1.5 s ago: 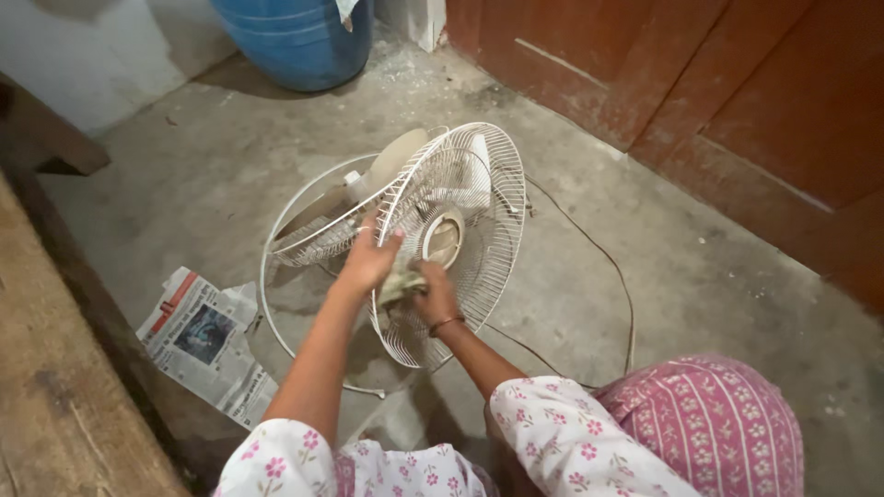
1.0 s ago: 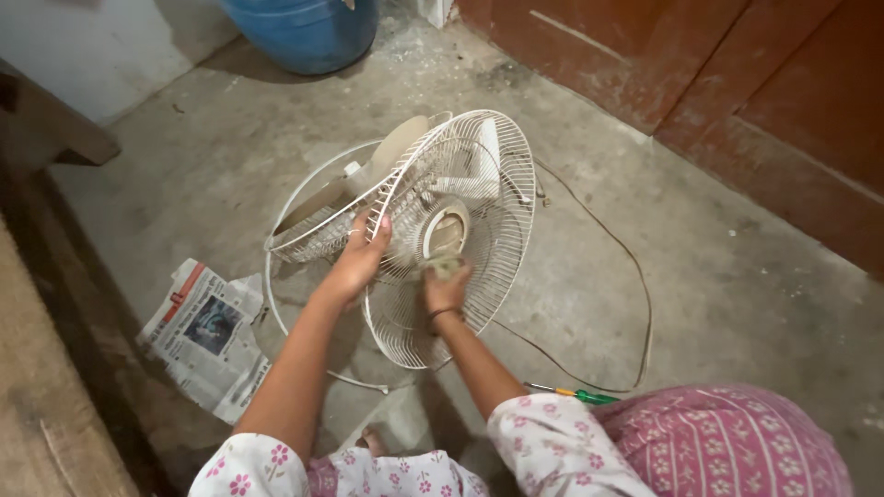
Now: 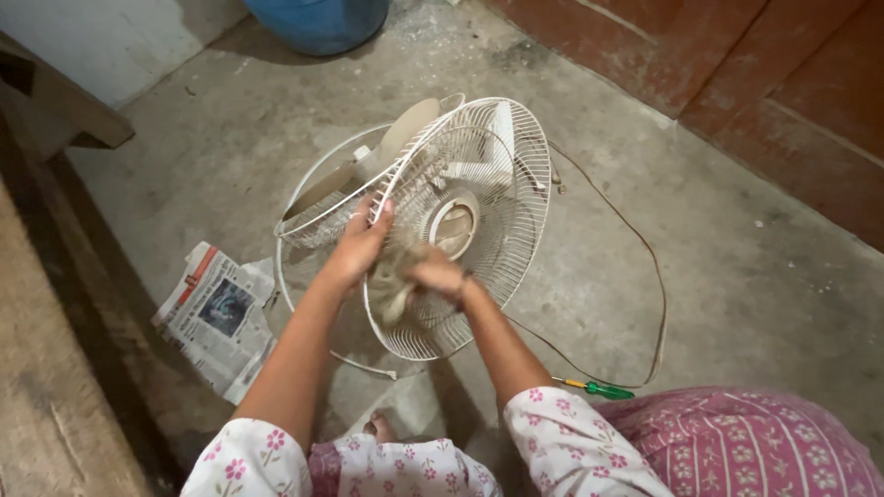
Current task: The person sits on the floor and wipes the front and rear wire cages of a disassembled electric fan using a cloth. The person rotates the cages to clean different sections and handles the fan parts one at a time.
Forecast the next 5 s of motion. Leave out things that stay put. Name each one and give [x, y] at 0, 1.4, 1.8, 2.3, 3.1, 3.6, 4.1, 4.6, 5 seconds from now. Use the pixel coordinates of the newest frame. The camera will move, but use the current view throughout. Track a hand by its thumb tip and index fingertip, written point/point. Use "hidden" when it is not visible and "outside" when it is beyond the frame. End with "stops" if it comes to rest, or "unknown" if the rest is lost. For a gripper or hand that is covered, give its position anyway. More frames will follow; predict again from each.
dirty beige cloth: [396, 282] [452, 241] [428, 264] [424, 274] [434, 256] [454, 266] [436, 282] [440, 309] [451, 270]
right hand: [403, 269]/[398, 259] [439, 249]/[444, 240] [430, 261]/[428, 255] [422, 281]/[427, 268] [428, 271]/[434, 253] [440, 276]/[439, 271] [437, 297]/[438, 281] [442, 313]/[444, 295] [452, 292]/[453, 271]

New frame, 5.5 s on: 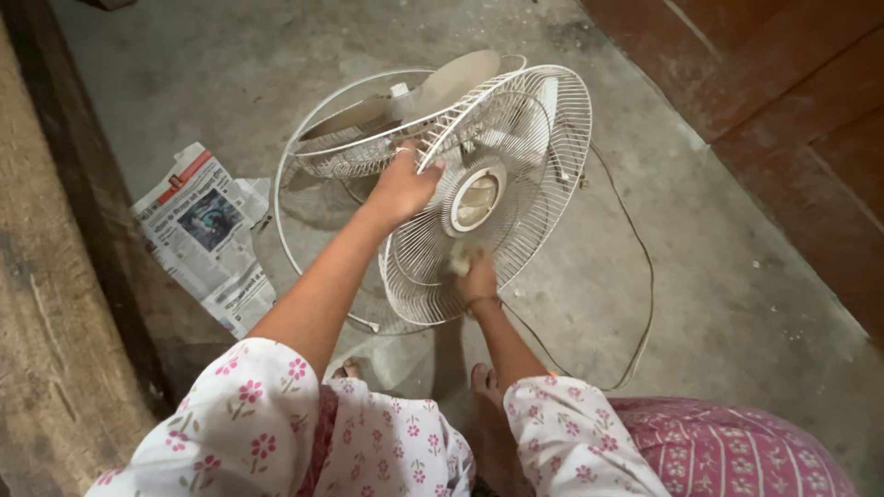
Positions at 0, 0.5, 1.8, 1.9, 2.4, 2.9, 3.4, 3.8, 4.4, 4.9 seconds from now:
white wire front fan cage: [483, 197] [480, 200] [531, 275] [533, 279] [559, 280] [542, 302] [589, 258] [582, 273] [600, 277] [585, 264]
dirty beige cloth: [463, 258] [458, 262] [789, 174] [838, 167] [807, 302] [700, 376] [583, 266] [540, 282] [537, 311] [542, 283]
left hand: [439, 163]/[420, 147] [435, 169]/[411, 143] [571, 319]/[596, 267] [580, 329]/[610, 282] [656, 399]/[695, 349] [631, 369]/[637, 350] [538, 311]/[520, 262] [499, 279]/[490, 267] [508, 270]/[500, 250] [496, 279]/[502, 264]
right hand: [459, 274]/[466, 256] [458, 273]/[464, 256] outside/[848, 148] outside [804, 282]/[814, 281] [705, 371]/[723, 375] [587, 273]/[597, 257] [531, 304]/[542, 274] [538, 315]/[546, 302] [539, 287]/[545, 274]

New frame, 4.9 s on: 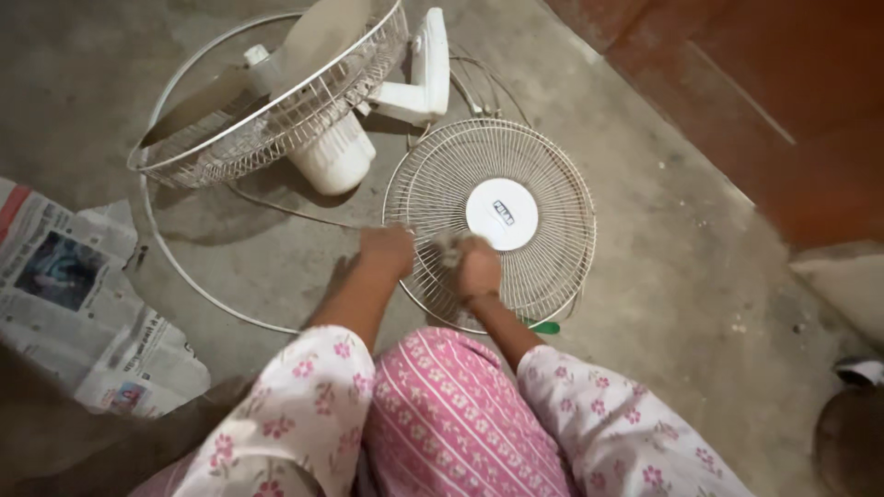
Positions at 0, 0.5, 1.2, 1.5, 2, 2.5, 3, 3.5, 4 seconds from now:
white wire front fan cage: [492, 224] [476, 226] [471, 227] [474, 231] [469, 233] [468, 228] [474, 226] [488, 231] [507, 240]
dirty beige cloth: [452, 253] [431, 250] [417, 218] [437, 198] [408, 189] [474, 231] [482, 241] [584, 348] [558, 339]
left hand: [401, 261]/[405, 242] [402, 262]/[396, 233] [396, 273]/[378, 251] [396, 267]/[375, 251] [395, 270]/[374, 255] [397, 270]/[373, 246] [408, 247]/[382, 241] [431, 227]/[415, 227] [449, 234]/[440, 239]
right hand: [450, 259]/[453, 242] [434, 250]/[437, 236] [425, 227]/[422, 211] [424, 210]/[430, 192] [413, 212]/[415, 188] [464, 244]/[471, 222] [480, 280]/[484, 252] [590, 319]/[608, 310] [592, 314]/[561, 299]

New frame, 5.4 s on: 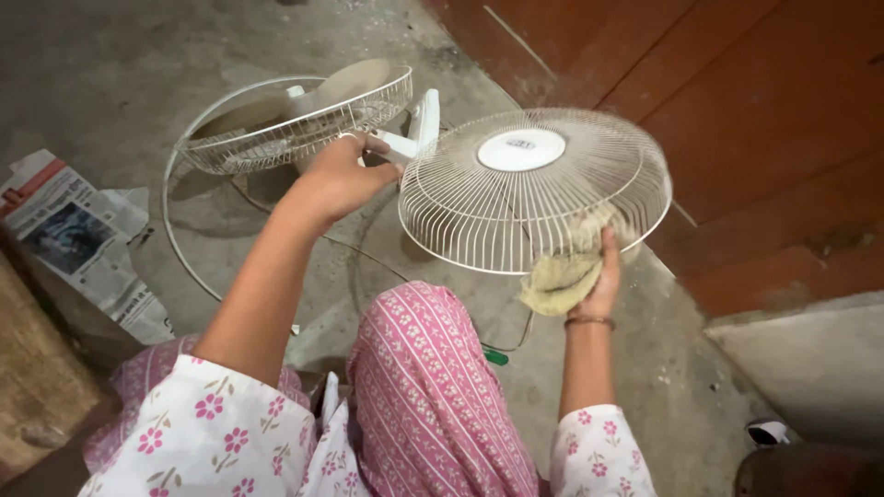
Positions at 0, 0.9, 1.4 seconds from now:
white wire front fan cage: [532, 182] [569, 140] [465, 219]
dirty beige cloth: [569, 268] [697, 111] [568, 154]
left hand: [400, 172]/[385, 154] [445, 153]/[399, 64] [469, 172]/[434, 184]
right hand: [603, 233]/[587, 220] [630, 108]/[647, 101] [534, 164]/[529, 148]

